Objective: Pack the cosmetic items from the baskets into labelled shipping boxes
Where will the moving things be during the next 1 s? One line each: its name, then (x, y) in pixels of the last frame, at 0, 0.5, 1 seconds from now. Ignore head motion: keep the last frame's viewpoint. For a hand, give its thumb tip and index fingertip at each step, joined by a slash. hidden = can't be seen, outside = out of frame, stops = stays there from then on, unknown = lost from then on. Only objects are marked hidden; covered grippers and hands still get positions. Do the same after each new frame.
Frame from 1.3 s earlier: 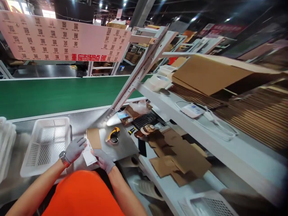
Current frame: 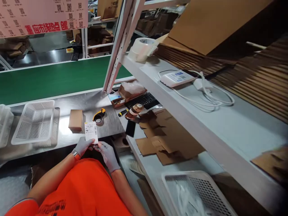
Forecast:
white shipping label: (91, 132) (97, 139) (102, 144)
left hand: (96, 140)/(95, 139) (96, 143)/(95, 137) (100, 146)/(103, 148)

